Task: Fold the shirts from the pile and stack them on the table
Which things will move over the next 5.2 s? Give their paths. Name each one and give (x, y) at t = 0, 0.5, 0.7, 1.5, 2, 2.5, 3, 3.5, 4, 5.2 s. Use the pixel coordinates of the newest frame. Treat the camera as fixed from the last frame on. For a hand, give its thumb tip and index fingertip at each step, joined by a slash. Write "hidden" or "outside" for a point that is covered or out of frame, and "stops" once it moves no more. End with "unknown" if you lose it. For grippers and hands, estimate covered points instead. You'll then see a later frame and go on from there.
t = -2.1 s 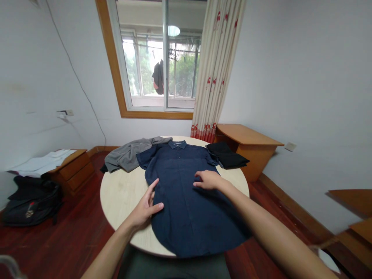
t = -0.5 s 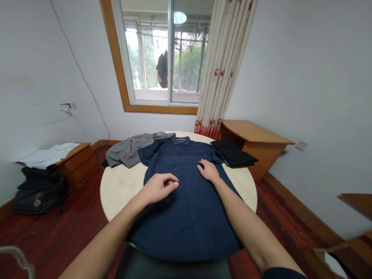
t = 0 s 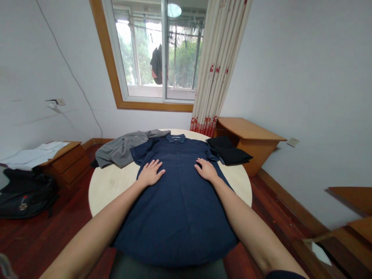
navy short-sleeved collared shirt: (178, 188) (178, 188) (178, 188) (179, 191) (178, 192) (178, 197) (179, 190) (178, 185) (179, 187) (177, 184)
left hand: (165, 170)/(162, 163) (158, 177)/(154, 167) (160, 181)/(156, 170) (142, 186)/(141, 182) (137, 206)/(134, 198) (147, 201)/(144, 190) (172, 161)/(169, 155) (174, 152)/(172, 148) (167, 147)/(162, 143) (135, 149)/(131, 151)
right hand: (196, 165)/(196, 161) (201, 167)/(201, 163) (201, 167)/(201, 163) (201, 168)/(202, 164) (201, 168)/(202, 164) (196, 173)/(200, 170) (183, 158)/(185, 153) (182, 150)/(185, 146) (193, 147)/(198, 145) (198, 149)/(201, 146)

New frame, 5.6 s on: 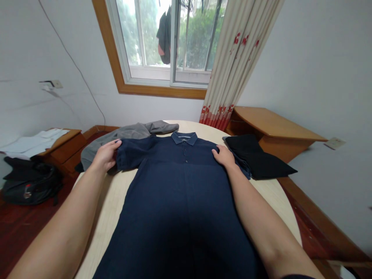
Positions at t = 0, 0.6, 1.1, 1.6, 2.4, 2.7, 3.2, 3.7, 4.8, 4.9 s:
navy short-sleeved collared shirt: (185, 198) (185, 198) (181, 195) (178, 190) (182, 195) (182, 195) (185, 206) (186, 206) (186, 197) (185, 197)
left hand: (124, 142)/(123, 140) (147, 150)/(146, 150) (146, 164)/(141, 166) (144, 164)/(138, 169) (144, 162)/(140, 167) (144, 162)/(139, 167) (167, 167)/(165, 157) stops
right hand: (213, 149)/(216, 146) (213, 150)/(216, 146) (168, 147)/(168, 143) (152, 134)/(153, 132) (144, 154)/(145, 145) (147, 146)/(151, 139) (216, 151)/(218, 150) (240, 155)/(244, 152) (207, 150)/(213, 145) (207, 149)/(213, 144)

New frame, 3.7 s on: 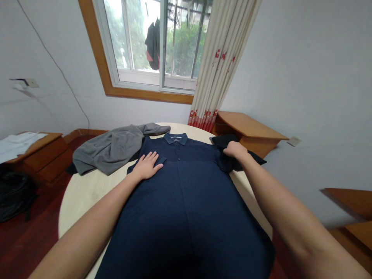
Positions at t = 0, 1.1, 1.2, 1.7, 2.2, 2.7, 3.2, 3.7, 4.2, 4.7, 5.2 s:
navy short-sleeved collared shirt: (181, 198) (180, 191) (179, 191) (179, 191) (179, 192) (178, 192) (177, 190) (179, 190) (181, 190) (181, 190) (183, 188)
left hand: (162, 164)/(159, 155) (163, 164)/(159, 156) (162, 164)/(159, 156) (158, 158)/(155, 152) (152, 144)/(149, 138) (147, 141)/(146, 140) (148, 138)/(148, 137) unknown
right hand: (225, 152)/(228, 149) (197, 149)/(202, 145) (197, 148)/(202, 144) (191, 152)/(195, 149) (194, 151)/(198, 147) (194, 151)/(198, 147) (194, 149)/(199, 145) (195, 145)/(200, 141) (195, 145)/(198, 144) (180, 179)/(182, 168) (185, 190)/(185, 178)

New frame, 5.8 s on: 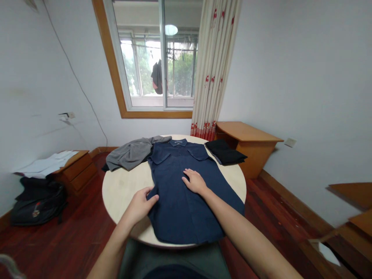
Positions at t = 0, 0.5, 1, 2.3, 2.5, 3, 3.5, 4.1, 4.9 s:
left hand: (159, 195)/(162, 190) (186, 208)/(185, 195) (189, 217)/(188, 203) (174, 189)/(175, 185) (174, 176)/(171, 170) (176, 169)/(173, 164) (167, 144)/(160, 147) (169, 143)/(166, 144) (175, 149)/(172, 146)
right hand: (182, 178)/(182, 171) (183, 178)/(183, 172) (183, 178)/(183, 173) (179, 188)/(178, 187) (180, 188)/(178, 187) (182, 188)/(179, 189) (177, 182)/(175, 179) (179, 189)/(175, 189) (184, 192)/(177, 191)

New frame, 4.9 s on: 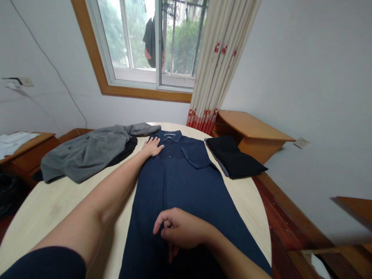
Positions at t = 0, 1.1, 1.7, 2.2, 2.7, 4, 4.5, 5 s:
left hand: (164, 145)/(160, 139) (166, 160)/(162, 151) (160, 204)/(163, 186) outside outside outside/(167, 272) unknown
right hand: (165, 237)/(152, 236) (155, 239)/(154, 240) (145, 269)/(145, 252) outside (139, 222)/(139, 211) (142, 148)/(152, 141) (146, 142)/(153, 136) (140, 157)/(149, 151)

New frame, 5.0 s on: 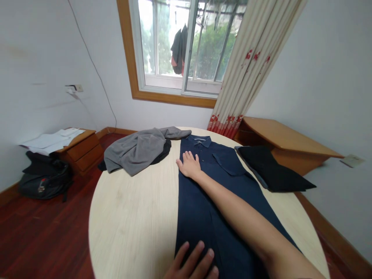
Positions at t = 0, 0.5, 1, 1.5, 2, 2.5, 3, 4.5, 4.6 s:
navy short-sleeved collared shirt: (218, 198) (218, 198) (218, 198) (217, 203) (217, 203) (211, 203) (209, 200) (206, 201) (207, 205)
left hand: outside/(214, 271) outside (206, 192)/(204, 190) (195, 175)/(192, 166) (196, 178)/(194, 167) unknown
right hand: (177, 159)/(183, 154) (179, 236)/(177, 208) outside (240, 166)/(244, 165) (238, 169)/(240, 170) (218, 164)/(217, 159) (209, 154)/(210, 156) (207, 161)/(210, 152) (211, 170)/(211, 159)

